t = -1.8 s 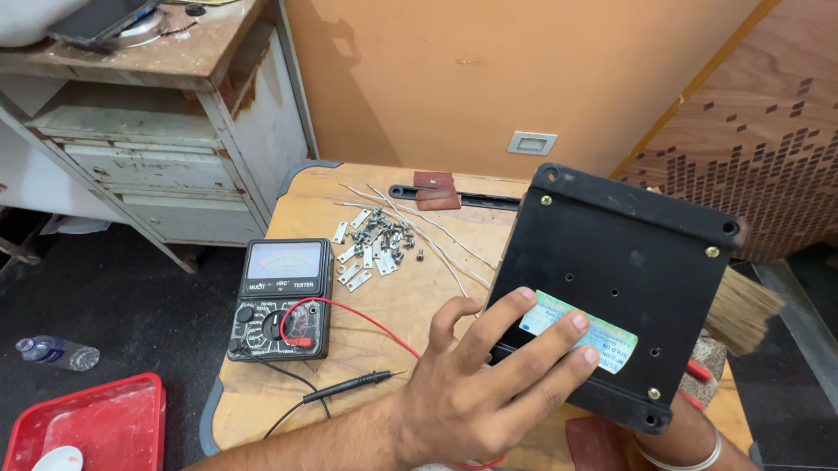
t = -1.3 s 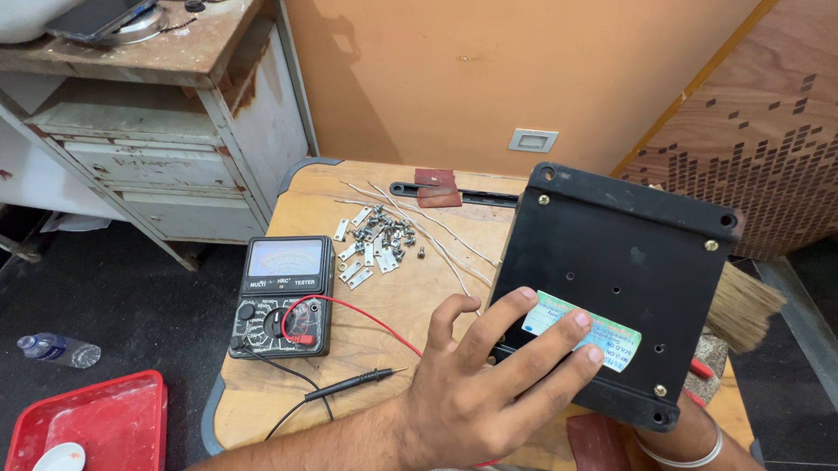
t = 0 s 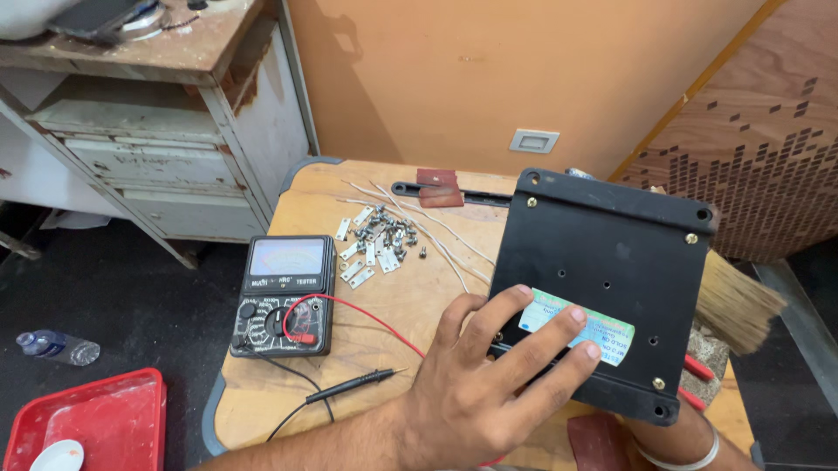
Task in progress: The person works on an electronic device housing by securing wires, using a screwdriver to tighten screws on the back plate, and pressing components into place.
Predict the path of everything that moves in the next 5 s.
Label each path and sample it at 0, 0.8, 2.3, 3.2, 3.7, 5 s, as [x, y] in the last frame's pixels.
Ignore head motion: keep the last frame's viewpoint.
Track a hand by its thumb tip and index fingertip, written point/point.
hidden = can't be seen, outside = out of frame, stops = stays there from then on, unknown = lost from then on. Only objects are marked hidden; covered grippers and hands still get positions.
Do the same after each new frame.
black electronic device housing: [600, 293] [597, 295] [558, 300] [571, 300] [573, 299] [566, 305]
left hand: [551, 383]/[586, 352] [546, 378]/[579, 350] [488, 275]/[509, 276] [494, 281]/[514, 280] [492, 282]/[513, 280] [484, 279]/[506, 278]
right hand: [623, 308]/[577, 294] [622, 305]/[574, 291] [593, 286]/[546, 277] [601, 304]/[559, 291] [596, 309]/[555, 294] [582, 312]/[548, 293]

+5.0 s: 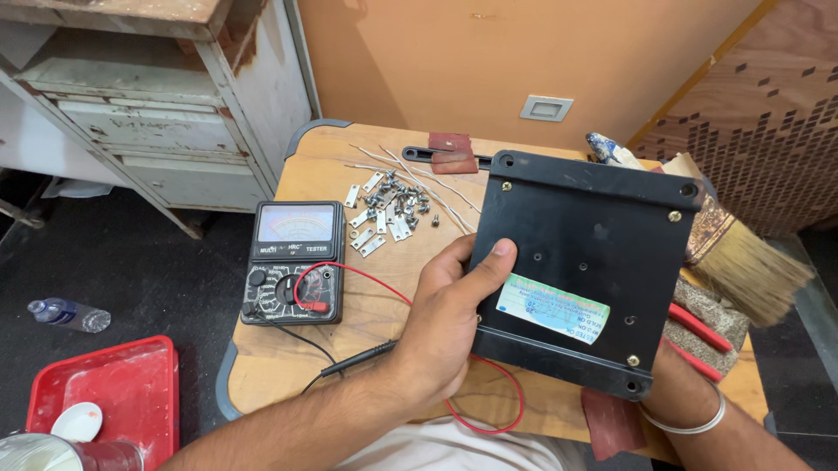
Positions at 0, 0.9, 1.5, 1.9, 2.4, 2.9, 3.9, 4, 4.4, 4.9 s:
black electronic device housing: [583, 272] [571, 273] [548, 285] [544, 285] [541, 286] [548, 295] [545, 299] [545, 298] [548, 294] [353, 187]
left hand: [502, 243]/[524, 243] [491, 244]/[511, 256] [472, 263]/[511, 275] [481, 259]/[500, 245] [476, 259]/[496, 242] [478, 265]/[499, 249] [482, 268]/[498, 247] [483, 266]/[496, 248] [480, 267]/[493, 250] [290, 166]/[328, 167]
right hand: [596, 280]/[561, 261] [589, 291]/[564, 263] [576, 296]/[558, 264] [570, 299]/[556, 265] [568, 296]/[557, 268] [571, 305]/[560, 274] [561, 306]/[552, 272] [561, 306]/[552, 272] [559, 306]/[551, 271] [553, 253]/[546, 211]

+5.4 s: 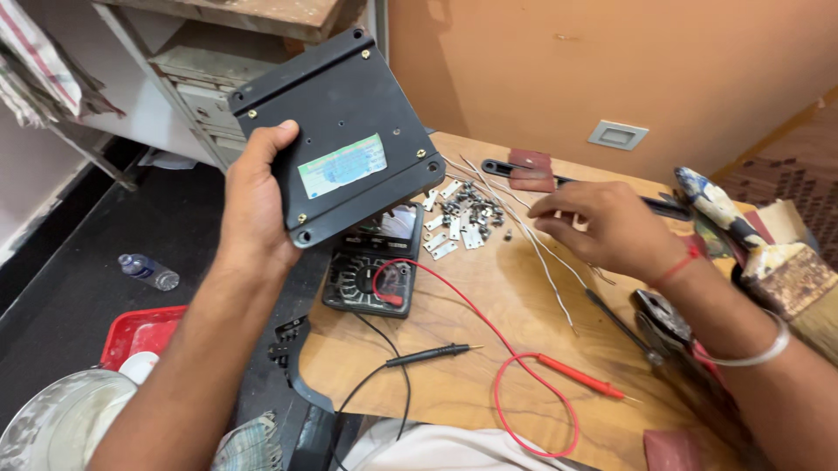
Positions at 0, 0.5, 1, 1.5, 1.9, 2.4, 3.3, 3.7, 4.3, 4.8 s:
black electronic device housing: [338, 137] [337, 138] [346, 147] [369, 159] [501, 226] [578, 286] stops
left hand: [286, 125]/[318, 120] [281, 132]/[314, 135] [287, 136]/[321, 139] [310, 146]/[331, 142] [452, 199]/[459, 188] [547, 261]/[538, 235] [554, 265]/[541, 234] [556, 270]/[540, 243] stops
right hand: [540, 224]/[536, 214] [439, 199]/[440, 190] [433, 202]/[448, 194] [441, 189]/[441, 173] [623, 239]/[626, 225] [608, 306]/[614, 290] [607, 295]/[617, 288] [608, 298]/[611, 289] [608, 287]/[613, 280] [607, 288]/[618, 288]

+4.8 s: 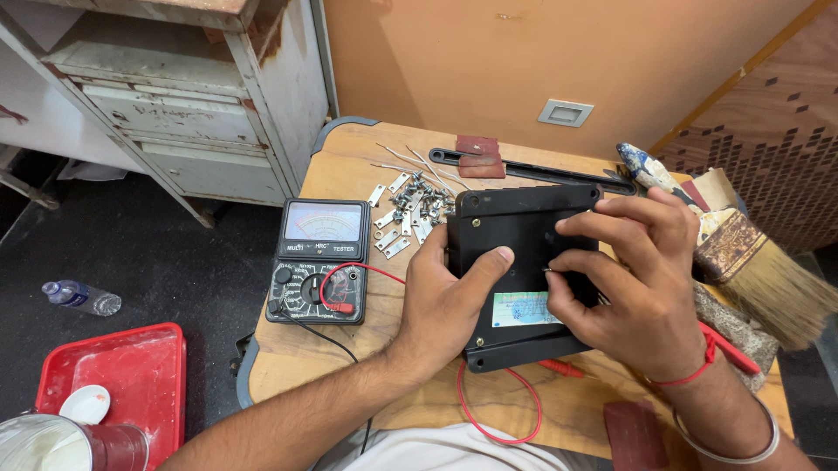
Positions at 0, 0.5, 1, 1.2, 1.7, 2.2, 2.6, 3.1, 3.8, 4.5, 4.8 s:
black electronic device housing: [526, 275] [525, 271] [523, 266] [524, 264] [522, 256] [516, 261] [515, 262] [540, 243] [503, 265] [502, 274] [495, 269]
left hand: [503, 254]/[490, 233] [509, 263]/[487, 237] [506, 258]/[485, 235] [508, 257]/[484, 233] [509, 251]/[487, 231] [506, 255]/[487, 231] [506, 244]/[489, 224] [524, 228]/[509, 209] [488, 260]/[474, 238] stops
right hand: [557, 272]/[566, 271] [557, 277]/[567, 272] [548, 279]/[560, 261] [549, 279]/[558, 255] [546, 257]/[568, 271] [542, 263]/[567, 270] [569, 284]/[565, 252] [556, 254]/[578, 254] [524, 270]/[543, 281] [532, 291]/[549, 284] [517, 285]/[532, 276]

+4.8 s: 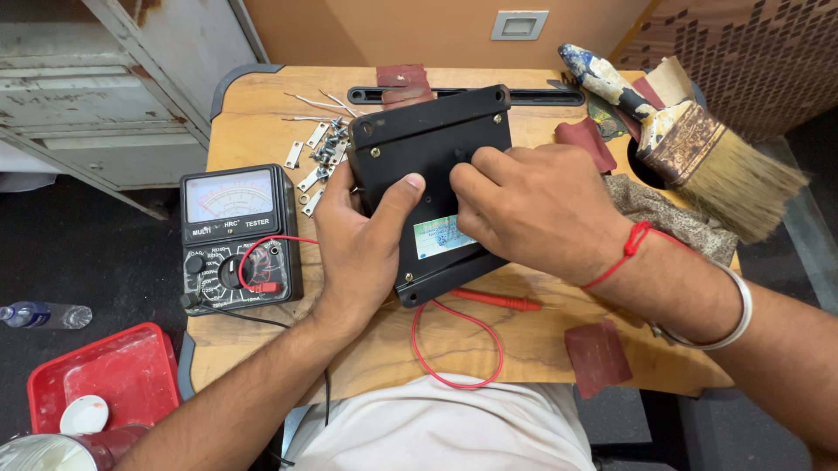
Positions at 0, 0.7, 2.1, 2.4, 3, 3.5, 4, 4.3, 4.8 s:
black electronic device housing: [432, 190] [395, 167] [388, 170] [385, 171] [387, 171] [389, 175] [391, 163] [388, 154] [385, 135]
flat screwdriver with amber handle: [570, 267] [570, 267] [555, 160] [553, 157] [549, 161] [548, 169] [562, 199] [554, 211] [550, 229]
small metal screw: hidden [413, 161] [407, 164] [403, 163] [406, 166] [410, 171] [413, 180] [408, 173] hidden
left hand: [412, 180]/[398, 161] [352, 160]/[351, 141] [352, 167]/[340, 143] [353, 166]/[338, 147] [357, 166]/[343, 152] [364, 171]/[342, 156] [381, 188]/[342, 162] [376, 186]/[331, 166] [384, 193]/[324, 154]
right hand: [460, 203]/[473, 189] [622, 263]/[629, 246] [633, 179]/[587, 127] [640, 176]/[582, 121] [627, 201]/[577, 129] [640, 214]/[576, 135] [602, 210]/[598, 184] [581, 245]/[597, 204] [585, 228]/[568, 252]

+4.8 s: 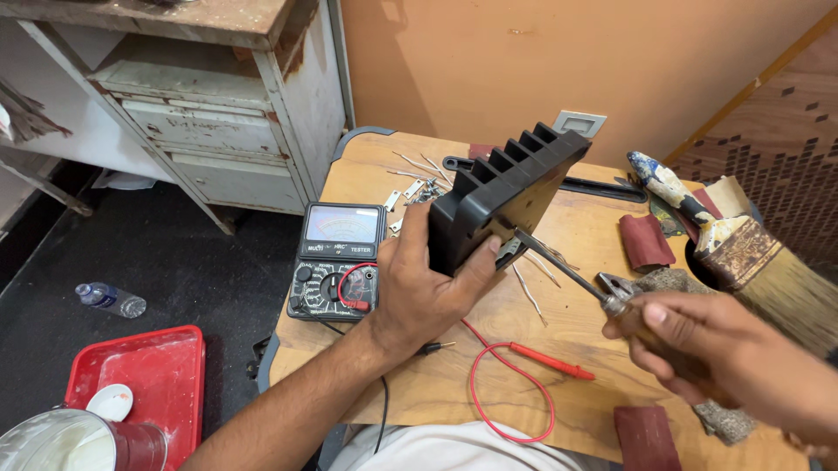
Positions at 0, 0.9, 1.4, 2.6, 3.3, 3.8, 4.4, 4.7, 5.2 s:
black electronic device housing: [504, 199] [483, 187] [486, 184] [471, 182] [465, 193] [476, 209] [473, 213] [472, 213] [470, 206]
flat screwdriver with amber handle: [611, 302] [590, 270] [586, 274] [586, 264] [581, 274] [635, 244] [612, 249] stops
left hand: [494, 243]/[451, 205] [481, 230]/[436, 193] [484, 233]/[443, 199] [467, 219]/[427, 198] [452, 211]/[421, 192] [425, 179]/[436, 182] [433, 187]/[436, 189] [435, 188]/[434, 191] [449, 196]/[433, 195]
right hand: [647, 307]/[625, 327] [601, 306]/[619, 278] [601, 284]/[590, 293] [593, 292]/[611, 269] [596, 300]/[580, 282] [676, 271]/[673, 238] [659, 276]/[645, 240] [654, 273]/[647, 240] [644, 274]/[635, 241]

